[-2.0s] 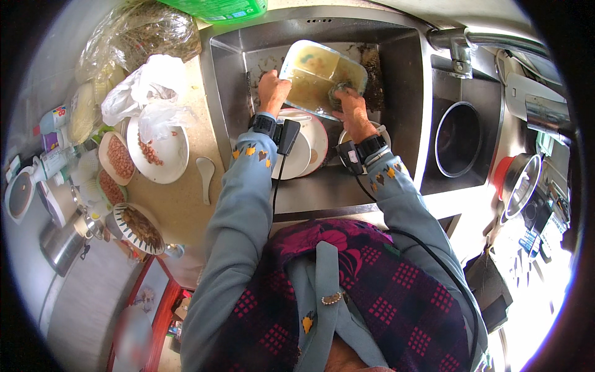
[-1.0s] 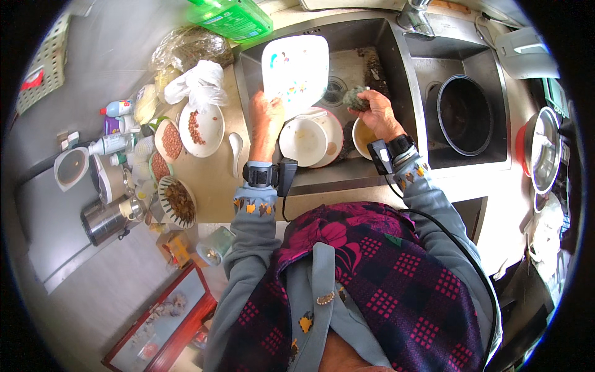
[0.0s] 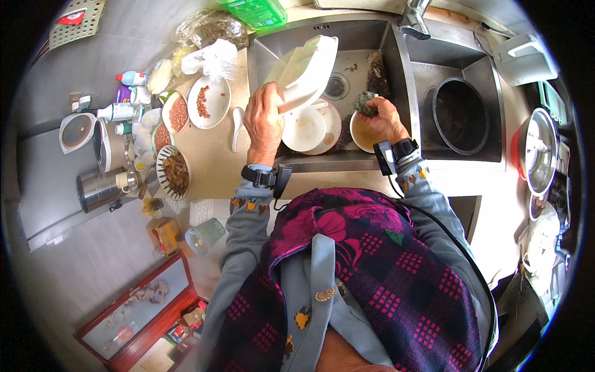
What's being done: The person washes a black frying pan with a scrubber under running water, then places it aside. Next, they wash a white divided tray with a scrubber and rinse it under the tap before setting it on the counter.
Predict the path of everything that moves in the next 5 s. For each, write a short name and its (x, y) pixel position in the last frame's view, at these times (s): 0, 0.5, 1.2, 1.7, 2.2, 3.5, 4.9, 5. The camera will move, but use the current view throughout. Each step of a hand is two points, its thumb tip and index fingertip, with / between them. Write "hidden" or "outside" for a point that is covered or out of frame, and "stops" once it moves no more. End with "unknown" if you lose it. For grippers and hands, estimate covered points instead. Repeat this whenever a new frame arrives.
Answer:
white divided tray with cartoon print: (303, 74) (308, 91) (313, 105) (320, 115) (307, 106) (286, 75) (314, 81) (313, 81)
gray-green scrubbing cloth: (366, 104) (370, 96) (340, 93) (299, 71) (316, 77) (314, 95) (339, 85) (337, 85)
left hand: (273, 102)/(273, 85) (286, 96)/(290, 86) (302, 100)/(304, 95) (314, 105)/(314, 102) (297, 104)/(296, 103) (278, 61)/(280, 57) (311, 73)/(302, 61) (321, 76)/(313, 68)
right hand: (368, 102)/(366, 97) (371, 97)/(373, 89) (339, 94)/(340, 89) (314, 85)/(305, 78) (318, 76)/(312, 76) (321, 80)/(306, 83) (334, 94)/(339, 89) (334, 95)/(339, 90)

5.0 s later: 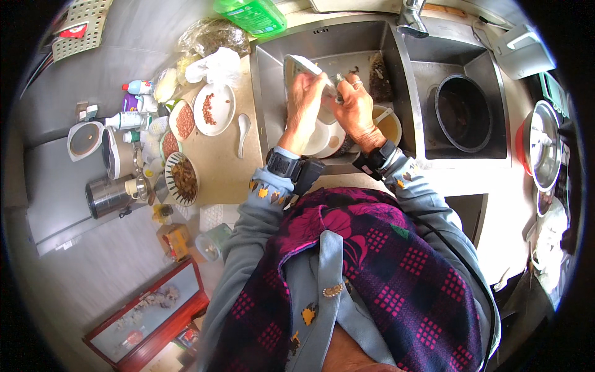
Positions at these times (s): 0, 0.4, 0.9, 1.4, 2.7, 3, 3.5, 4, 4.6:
white divided tray with cartoon print: (314, 86) (301, 85) (287, 89) (287, 89) (307, 94) (295, 102) (307, 109) (303, 102) (307, 89)
gray-green scrubbing cloth: (338, 88) (327, 98) (361, 99) (372, 81) (266, 71) (314, 76) (348, 72) (330, 70) (295, 70)
left hand: (321, 80)/(314, 73) (296, 85)/(301, 78) (267, 104)/(268, 94) (254, 107)/(257, 95) (276, 99)/(279, 88) (284, 108)/(287, 103) (280, 113)/(287, 106) (285, 101)/(289, 95) (279, 93)/(284, 84)
right hand: (336, 98)/(340, 94) (316, 112)/(332, 99) (364, 73)/(364, 74) (376, 65)/(371, 73) (261, 86)/(256, 77) (290, 54)/(282, 49) (336, 45)/(327, 54) (330, 57)/(336, 50) (296, 80)/(303, 51)

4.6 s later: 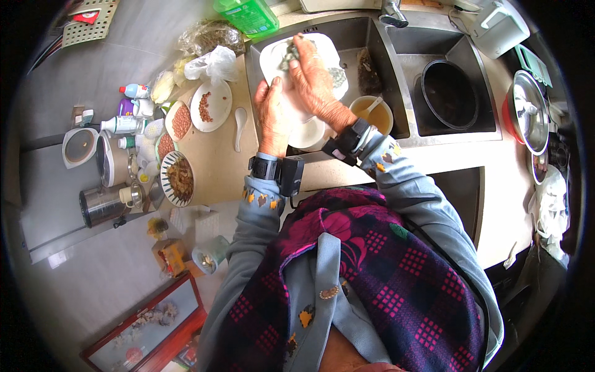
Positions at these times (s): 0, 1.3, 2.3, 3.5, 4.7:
white divided tray with cartoon print: (302, 74) (306, 91) (299, 69) (293, 68) (315, 103)
gray-green scrubbing cloth: (291, 57) (281, 71) (323, 95) (324, 107) (299, 90)
left hand: (277, 78)/(281, 71) (286, 91)/(290, 90) (282, 73)/(286, 67) (281, 96)/(264, 87) (297, 110)/(298, 97)
right hand: (292, 64)/(297, 40) (281, 80)/(281, 69) (331, 73)/(324, 75) (326, 75)/(319, 69) (297, 91)/(305, 70)

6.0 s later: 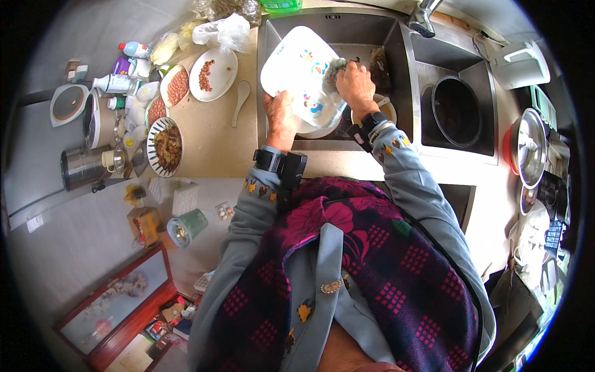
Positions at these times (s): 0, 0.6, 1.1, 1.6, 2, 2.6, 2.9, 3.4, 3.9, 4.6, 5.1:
white divided tray with cartoon print: (306, 79) (310, 67) (303, 46) (313, 60) (309, 67) (299, 47) (294, 47) (302, 49) (320, 70) (310, 69) (316, 76)
gray-green scrubbing cloth: (336, 74) (330, 96) (323, 91) (365, 61) (350, 41) (341, 73) (347, 85) (356, 60) (334, 23) (332, 55) (301, 31)
left hand: (294, 92)/(285, 74) (289, 81)/(282, 66) (294, 83)/(293, 77) (274, 75)/(273, 64) (285, 64)/(289, 62) (280, 55)/(284, 53) (272, 58)/(279, 55) (279, 66)/(279, 59) (307, 80)/(304, 69) (293, 80)/(290, 67) (304, 87)/(302, 71)
right hand: (341, 70)/(349, 69) (339, 86)/(330, 92) (328, 81)/(319, 80) (363, 57)/(361, 52) (348, 38)/(347, 30) (344, 66)/(337, 65) (348, 75)/(345, 74) (355, 51)/(361, 50) (338, 40)/(336, 27) (335, 52)/(332, 42) (307, 43)/(305, 28)

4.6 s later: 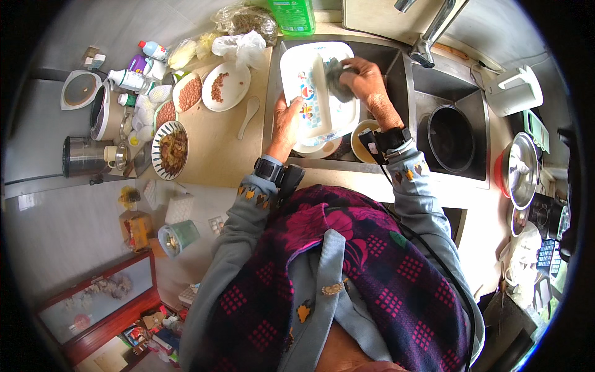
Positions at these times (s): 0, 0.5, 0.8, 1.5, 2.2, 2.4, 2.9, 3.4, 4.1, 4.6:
white divided tray with cartoon print: (319, 91) (324, 98) (322, 103) (332, 103) (308, 92) (316, 93) (321, 97) (315, 99) (312, 95) (299, 89)
gray-green scrubbing cloth: (339, 80) (315, 55) (296, 78) (313, 84) (304, 126) (311, 124) (332, 69) (332, 85) (327, 110) (295, 102)
left hand: (302, 99)/(300, 87) (312, 108)/(311, 93) (306, 109)/(307, 95) (314, 98)/(318, 92) (288, 92)/(294, 89) (295, 92)/(298, 88) (303, 97)/(307, 95) (299, 98)/(298, 93) (292, 92)/(292, 83) (273, 88)/(280, 82)
right hand: (342, 77)/(341, 68) (319, 67)/(319, 52) (303, 86)/(296, 75) (318, 84)/(312, 71) (308, 132)/(301, 123) (319, 135)/(313, 130) (339, 76)/(333, 64) (338, 90)/(336, 82) (333, 116)/(332, 110) (303, 109)/(303, 100)

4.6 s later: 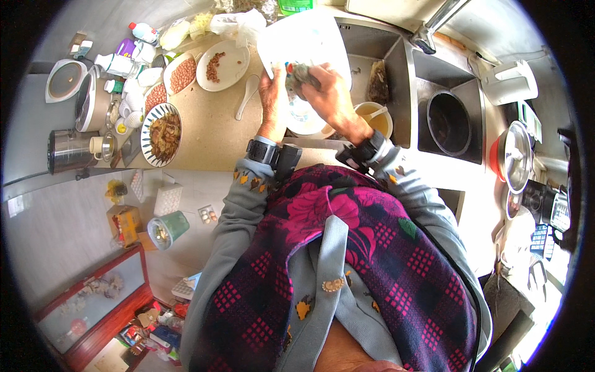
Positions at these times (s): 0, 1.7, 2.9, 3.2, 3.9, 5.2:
white divided tray with cartoon print: (305, 67) (302, 68) (299, 79) (303, 80) (308, 73) (376, 47)
gray-green scrubbing cloth: (301, 80) (367, 83) (379, 74) (378, 79) (379, 79) hidden
left hand: (279, 65)/(284, 59) (279, 63)/(284, 61) (278, 74)/(283, 75) (282, 76)/(285, 76) (287, 69)/(293, 67) (355, 43)/(361, 39)
right hand: (310, 87)/(309, 78) (371, 61)/(365, 66) (389, 59)/(372, 55) (376, 62)/(381, 71) (378, 60)/(381, 61) (411, 50)/(411, 49)

